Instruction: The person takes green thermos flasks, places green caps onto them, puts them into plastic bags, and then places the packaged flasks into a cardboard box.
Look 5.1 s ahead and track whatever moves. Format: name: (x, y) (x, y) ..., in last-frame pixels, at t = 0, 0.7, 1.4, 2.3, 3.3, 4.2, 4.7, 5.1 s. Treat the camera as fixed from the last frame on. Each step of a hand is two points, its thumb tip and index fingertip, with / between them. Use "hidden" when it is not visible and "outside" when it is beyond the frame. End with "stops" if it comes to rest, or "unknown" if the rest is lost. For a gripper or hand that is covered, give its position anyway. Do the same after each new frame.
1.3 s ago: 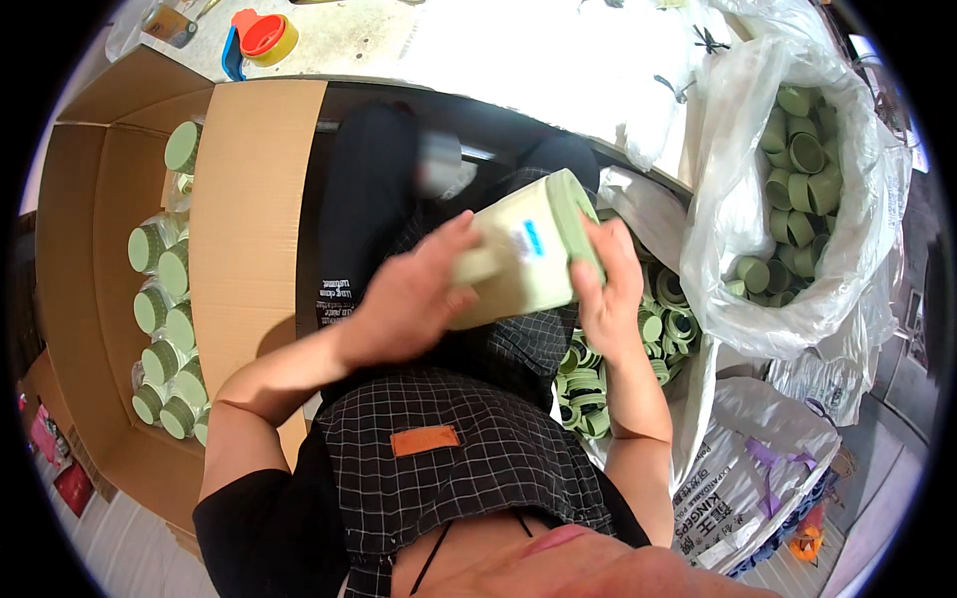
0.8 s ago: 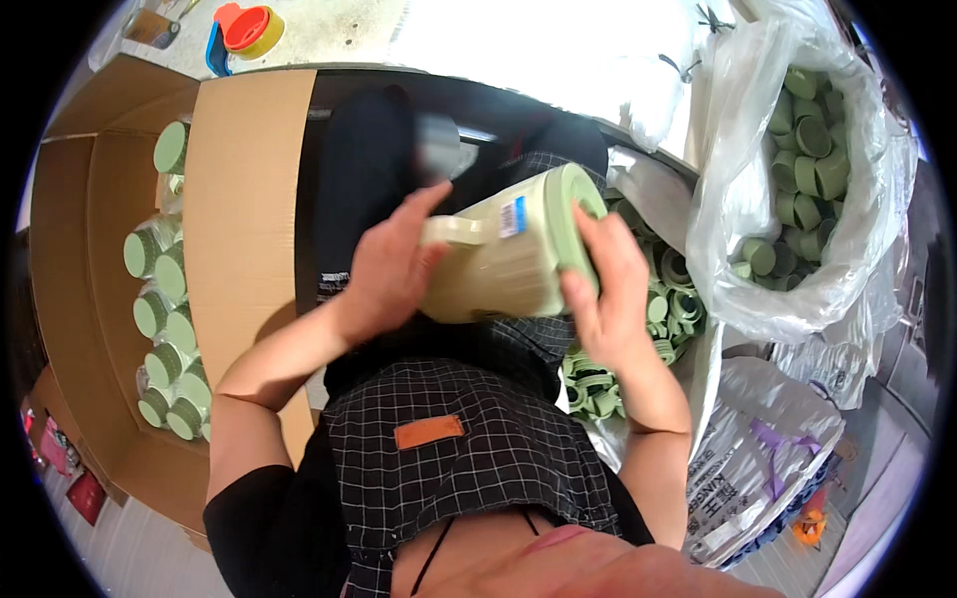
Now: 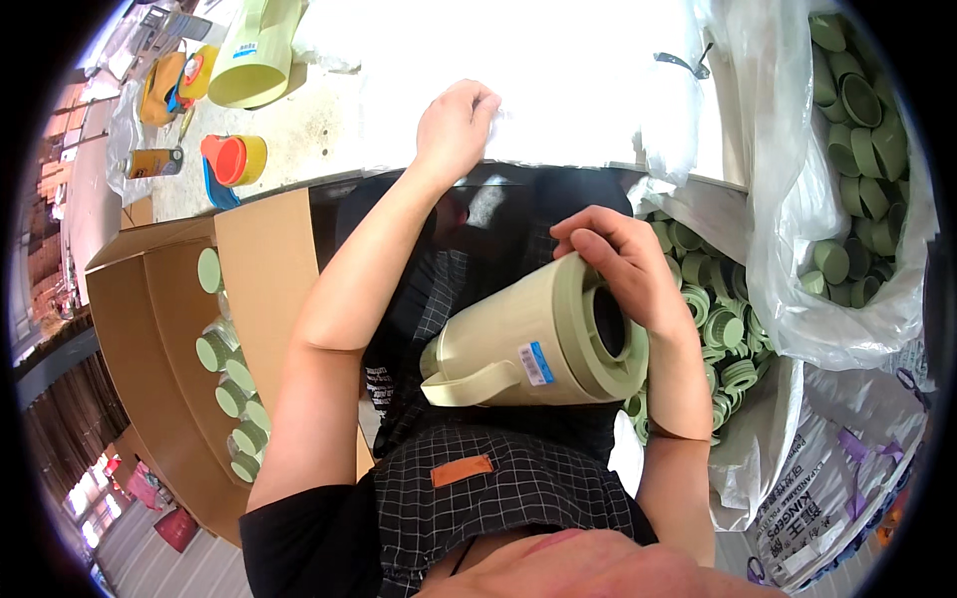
green thermos flask: (516, 344) (513, 364) (525, 373) (458, 311) (231, 297) (199, 311) stops
green ring-shaped flask base: (601, 326) (602, 337) (597, 347) (505, 236) hidden hidden hidden hidden
clear plastic bag: (501, 112) (580, 216) (490, 243) (462, 296) (229, 304) (201, 326) stops
green thermos flask: (257, 51) (257, 51) (257, 51) (257, 51) (257, 51) (261, 82) (317, 150) (411, 209)
left hand: (498, 106)/(493, 110) (557, 181)/(573, 199) (537, 371)/(540, 294) (400, 363)/(356, 345) (238, 315)/(226, 315) (233, 153)/(239, 135) (279, 219)/(290, 196) (289, 257)/(309, 229)
right hand: (571, 234)/(561, 237) (641, 210)/(632, 203) (649, 200)/(656, 215) (505, 365)/(497, 336) (477, 345)/(468, 322) (840, 246)/(857, 245) (834, 246)/(851, 252) (806, 239)/(826, 200)

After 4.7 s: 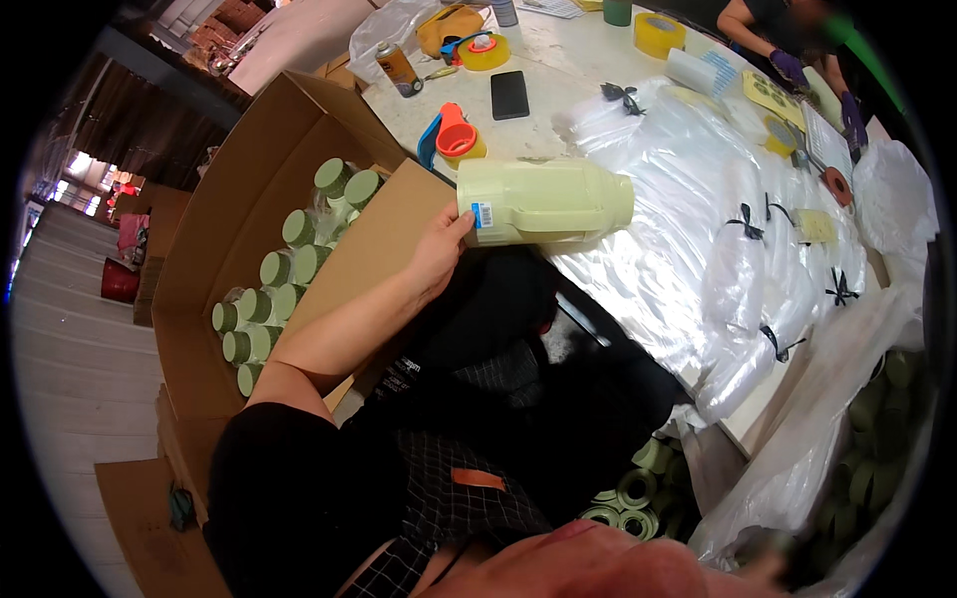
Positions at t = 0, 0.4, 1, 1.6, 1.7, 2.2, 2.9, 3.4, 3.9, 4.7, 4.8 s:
green thermos flask: (541, 202) (564, 286) (522, 371) (565, 441) (573, 450) (468, 410) (536, 427) (507, 435) (519, 444) (537, 424) (534, 426)
green cup-shaped cap: hidden (772, 491) (591, 432) hidden hidden hidden (453, 407) (454, 402) (455, 397) (463, 387) (461, 388)
green ring-shaped flask base: hidden hidden hidden (656, 509) (656, 509) (634, 486) (599, 446) (557, 458) (569, 478) (607, 447) (606, 450)
left hand: (469, 208)/(486, 203) (462, 238)/(487, 237) (432, 261)/(459, 260) (510, 454)/(529, 400) (532, 467)/(607, 392) (463, 354)/(464, 331) (502, 399)/(534, 376) (480, 416)/(508, 386) (469, 453)/(499, 420) (646, 285)/(641, 287) (644, 281)/(639, 286)
right hand: (787, 547)/(798, 560) (768, 501)/(804, 490) (542, 474)/(633, 445) (600, 477)/(607, 462) (633, 477)/(641, 475) (618, 480)/(629, 479) (550, 488)/(596, 450) (515, 497)/(563, 460) (690, 402)/(648, 393) (621, 401)/(614, 389) (622, 395)/(614, 386)

